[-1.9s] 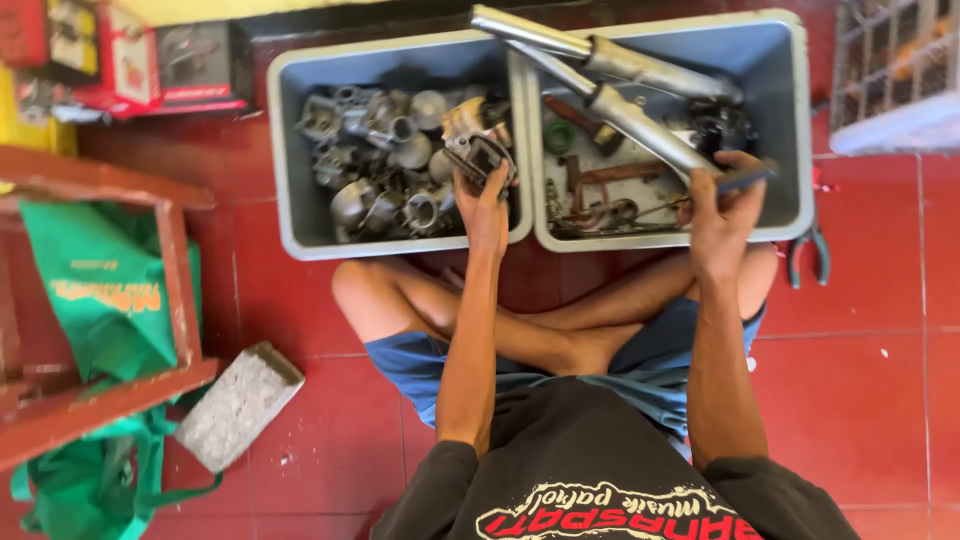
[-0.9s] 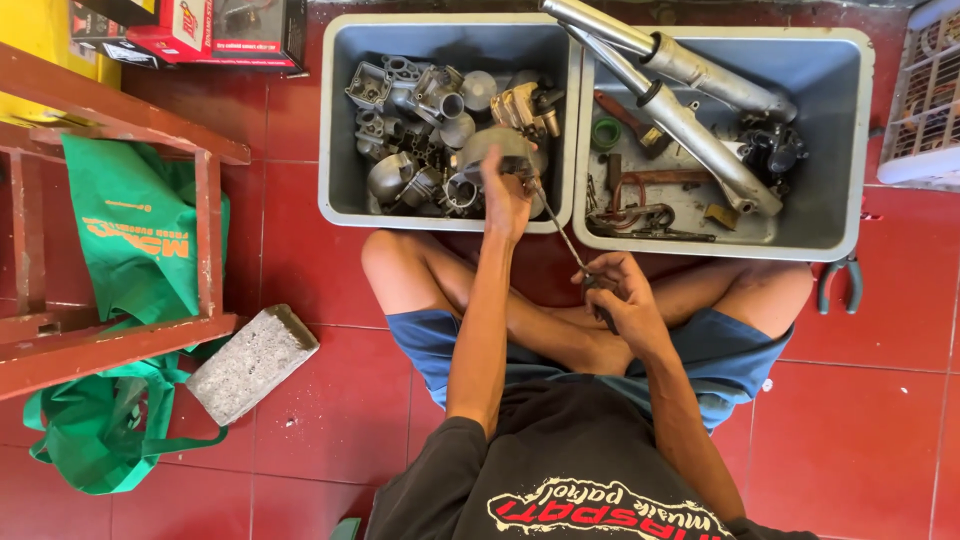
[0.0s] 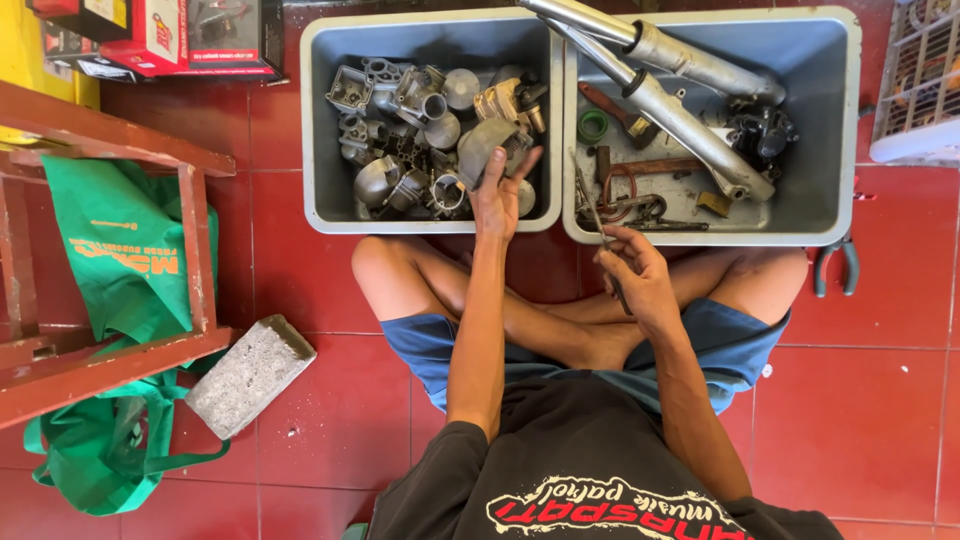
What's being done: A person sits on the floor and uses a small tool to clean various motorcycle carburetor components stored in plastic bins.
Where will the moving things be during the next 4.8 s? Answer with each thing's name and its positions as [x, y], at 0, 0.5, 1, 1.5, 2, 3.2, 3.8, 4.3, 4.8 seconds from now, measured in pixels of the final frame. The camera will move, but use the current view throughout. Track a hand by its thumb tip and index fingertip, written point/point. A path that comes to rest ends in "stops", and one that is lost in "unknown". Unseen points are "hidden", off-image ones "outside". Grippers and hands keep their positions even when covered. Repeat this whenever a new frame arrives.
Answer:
grey metal carburetor float bowl: [492, 152] [508, 152] [505, 151] [505, 150] [509, 152] [514, 152] [511, 163] [506, 171] [510, 172]
long screwdriver with dark handle: [602, 234] [586, 234] [586, 229] [588, 226] [590, 224] [594, 220] [604, 201] [596, 209] [602, 236]
left hand: [502, 152]/[499, 138] [526, 154]/[506, 120] [523, 149]/[503, 119] [524, 150]/[504, 119] [533, 151]/[511, 120] [541, 155]/[517, 125] [537, 162]/[505, 131] [531, 170]/[501, 137] [534, 175]/[508, 138]
right hand: [605, 253]/[604, 230] [599, 256]/[594, 234] [595, 255]/[593, 235] [597, 252]/[596, 235] [597, 247]/[598, 236] [599, 235]/[601, 240] [606, 203]/[612, 208] [597, 209]/[593, 203] [590, 213]/[588, 230]

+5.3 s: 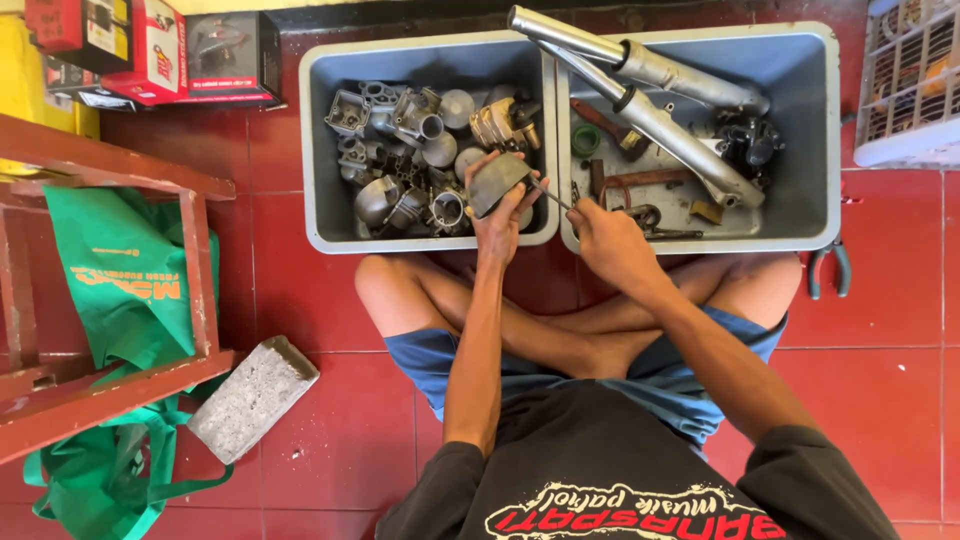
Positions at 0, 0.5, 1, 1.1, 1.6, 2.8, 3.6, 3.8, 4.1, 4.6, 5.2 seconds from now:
grey metal carburetor float bowl: [498, 183] [499, 186] [501, 188] [502, 188] [506, 195] [506, 216] [523, 204] [526, 208] [525, 209] [540, 217] [538, 221]
long screwdriver with dark handle: [591, 228] [573, 265] [607, 228] [612, 225] [593, 262] [646, 198] [653, 254] [661, 245] [673, 239] [669, 247] [662, 279]
left hand: [520, 185]/[494, 153] [516, 186]/[489, 152] [523, 184]/[491, 160] [522, 185]/[491, 163] [528, 197]/[498, 163] [471, 204]/[533, 197] [553, 208]/[557, 198] [580, 231]/[571, 214] [582, 223]/[570, 223] [592, 247]/[585, 229] [546, 206]/[582, 219]
right hand: [570, 218]/[582, 225] [561, 220]/[577, 240] [577, 207]/[568, 203] [582, 204]/[572, 204] [563, 213]/[565, 226] [662, 171]/[651, 183] [625, 255]/[615, 238] [625, 243]/[612, 231] [644, 229]/[618, 224] [648, 257]/[627, 247] [646, 284]/[623, 266]

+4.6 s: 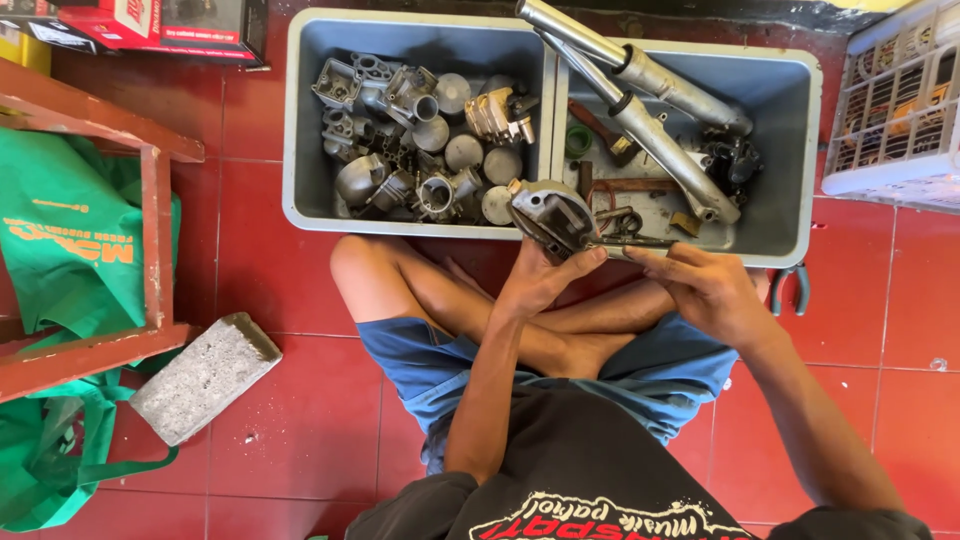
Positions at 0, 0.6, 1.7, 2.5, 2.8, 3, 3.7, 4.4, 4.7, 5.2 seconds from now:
grey metal carburetor float bowl: [550, 218] [550, 222] [566, 219] [593, 208] [589, 207] [590, 208] [561, 212] [559, 209] [538, 203] [541, 216]
long screwdriver with dark handle: [675, 261] [660, 291] [692, 285] [702, 193] [695, 194] [700, 190] [665, 243] [650, 281] [605, 296] [587, 294]
left hand: [600, 253]/[595, 235] [560, 207]/[595, 224] [582, 217]/[574, 193] [607, 200]/[603, 225] [603, 200]/[599, 227] [606, 204]/[596, 233] [581, 196]/[569, 215] [577, 203]/[553, 217] [556, 177]/[513, 186] [572, 216]/[544, 185]
right hand: [652, 269]/[633, 257] [644, 294]/[623, 275] [682, 300]/[635, 274] [668, 217]/[639, 208] [664, 225]/[634, 217] [665, 226]/[636, 218] [642, 249]/[626, 250] [622, 280]/[613, 278] [593, 289]/[584, 276] [587, 280]/[572, 285]

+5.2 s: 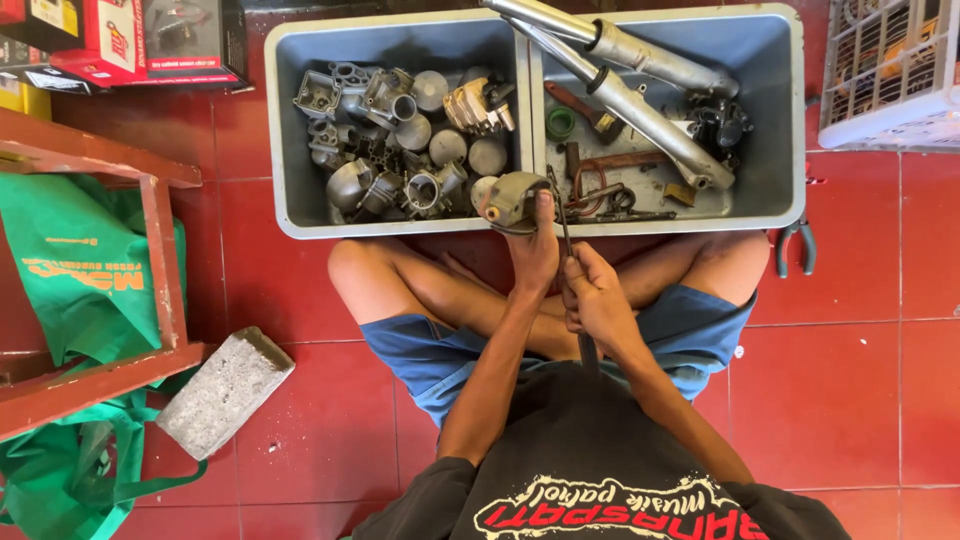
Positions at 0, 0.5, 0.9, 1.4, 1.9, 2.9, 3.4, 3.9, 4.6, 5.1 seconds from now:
grey metal carburetor float bowl: [516, 201] [520, 230] [492, 231] [495, 233] [494, 239] [537, 232] [528, 239] [530, 190] [526, 160] [484, 149]
long screwdriver with dark handle: [573, 273] [611, 320] [645, 275] [644, 269] [636, 281] [640, 285] [628, 269] [634, 210] [602, 186] [619, 180]
left hand: [545, 197]/[516, 170] [569, 226]/[509, 198] [510, 225]/[508, 216] [514, 222]/[523, 218] [525, 226]/[475, 207] [573, 237]/[534, 200] [566, 238]/[521, 210] [565, 191]/[516, 161] [543, 168]/[512, 133] [527, 149]/[468, 132]
right hand: [571, 259]/[556, 266] [600, 271]/[597, 278] [607, 271]/[594, 252] [602, 259]/[589, 244] [613, 267]/[580, 240] [590, 262]/[584, 271] [578, 249]/[579, 267] [561, 193]/[568, 201] [593, 199]/[584, 162] [627, 192]/[636, 174]

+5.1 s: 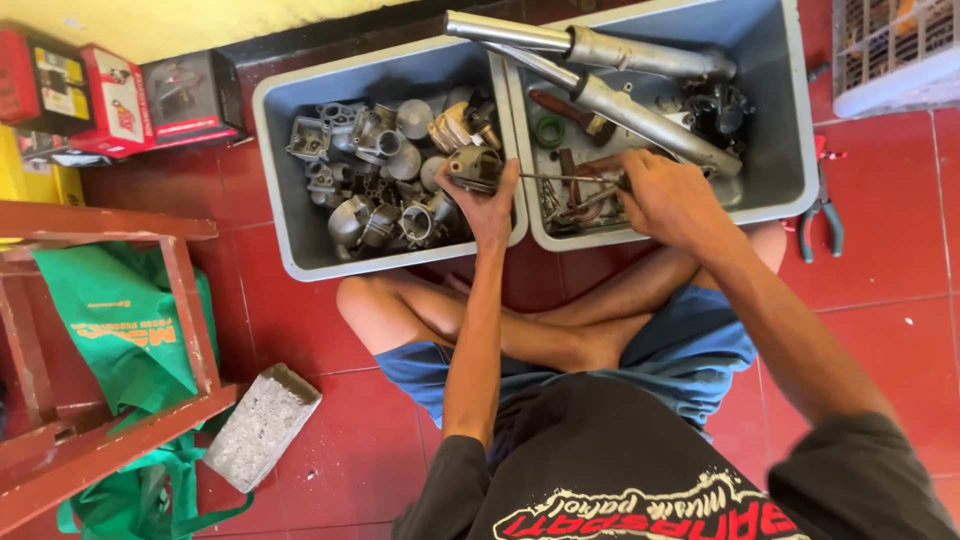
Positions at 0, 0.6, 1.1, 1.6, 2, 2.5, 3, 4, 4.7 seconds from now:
long screwdriver with dark handle: [612, 180] [586, 211] [575, 200] [583, 182] [591, 193] [592, 191] [583, 188] [578, 207] [581, 195]
left hand: [516, 162]/[457, 154] [471, 162]/[445, 163] [458, 172]/[444, 173] [471, 159]/[451, 160] [468, 163]/[447, 166] [468, 161]/[459, 152] [458, 162]/[453, 155] [468, 164]/[452, 152] [476, 161]/[455, 156]
right hand: [622, 192]/[628, 172] [616, 206]/[604, 211] [601, 214]/[609, 198] [609, 186]/[599, 168] [613, 189]/[623, 188] [612, 194]/[627, 210] [609, 195]/[601, 179] [600, 198]/[613, 237] [608, 193]/[604, 203]

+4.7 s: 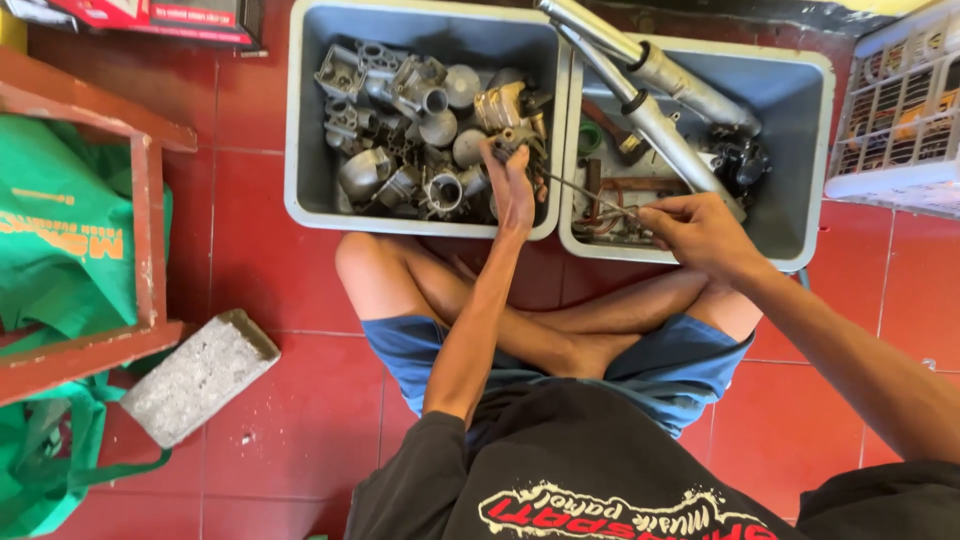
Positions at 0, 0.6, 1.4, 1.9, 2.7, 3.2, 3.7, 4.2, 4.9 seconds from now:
grey metal carburetor float bowl: [518, 153] [514, 152] [514, 155] [517, 153] [516, 158] [507, 159] [557, 192] [604, 196] [509, 216]
long screwdriver with dark handle: [618, 208] [616, 209] [620, 208] [614, 216] [627, 237] [575, 170] [647, 208] [689, 199] [623, 209]
left hand: [521, 146]/[491, 136] [502, 144]/[482, 145] [503, 145]/[489, 139] [510, 141]/[499, 134] [498, 142]/[493, 130] [480, 139]/[492, 133] [537, 175]/[535, 157] [583, 177]/[608, 177] [495, 201]/[522, 194]
right hand: [646, 214]/[638, 222] [656, 230]/[626, 207] [658, 224]/[636, 203] [635, 251]/[638, 226] [653, 245]/[644, 258] [542, 187]/[565, 190] [605, 220]/[626, 236] [643, 239]/[663, 252] [626, 227]/[623, 228]

